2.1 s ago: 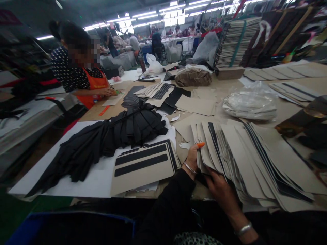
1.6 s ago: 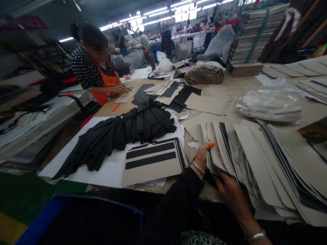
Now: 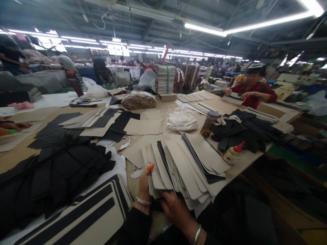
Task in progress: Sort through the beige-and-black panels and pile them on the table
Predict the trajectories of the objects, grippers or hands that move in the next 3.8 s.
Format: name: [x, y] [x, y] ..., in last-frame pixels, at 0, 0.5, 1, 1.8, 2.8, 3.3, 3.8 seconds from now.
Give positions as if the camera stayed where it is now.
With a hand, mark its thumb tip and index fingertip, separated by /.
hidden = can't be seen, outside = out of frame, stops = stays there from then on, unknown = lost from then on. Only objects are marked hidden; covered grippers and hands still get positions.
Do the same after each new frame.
right hand: [163, 199]/[156, 185] [161, 201]/[159, 187] [158, 204]/[158, 187] stops

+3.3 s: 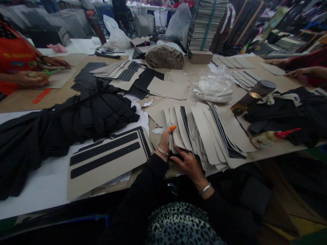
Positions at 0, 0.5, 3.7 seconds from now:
stack of beige-and-black panels: [205, 134] [205, 134] [214, 133]
left hand: [176, 128]/[182, 126] [176, 128]/[183, 126] [209, 125]/[210, 125]
right hand: [172, 158]/[175, 144] [172, 158]/[175, 145] [231, 142]/[228, 134]

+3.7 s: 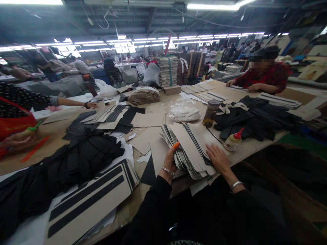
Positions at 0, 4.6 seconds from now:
stack of beige-and-black panels: [190, 148] [180, 154]
loose beige panel: [146, 141] [162, 144]
left hand: [179, 144]/[182, 143] [169, 150]/[168, 145]
right hand: [208, 153]/[205, 146] [154, 147]/[137, 147]

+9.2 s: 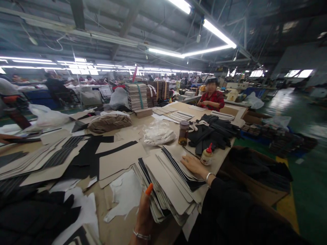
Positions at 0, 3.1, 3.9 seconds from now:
stack of beige-and-black panels: [169, 180] [159, 178] [163, 188]
right hand: [183, 161]/[183, 158] [162, 168]/[164, 163] [195, 186]/[196, 186]

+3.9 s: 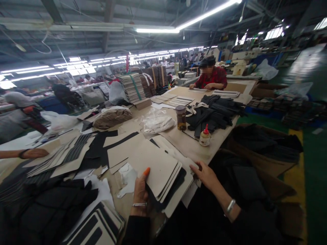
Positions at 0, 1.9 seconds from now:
stack of beige-and-black panels: [161, 170] [154, 178]
left hand: [150, 170]/[146, 165] [141, 179]/[134, 169]
right hand: [190, 166]/[192, 166] [160, 166]/[163, 162]

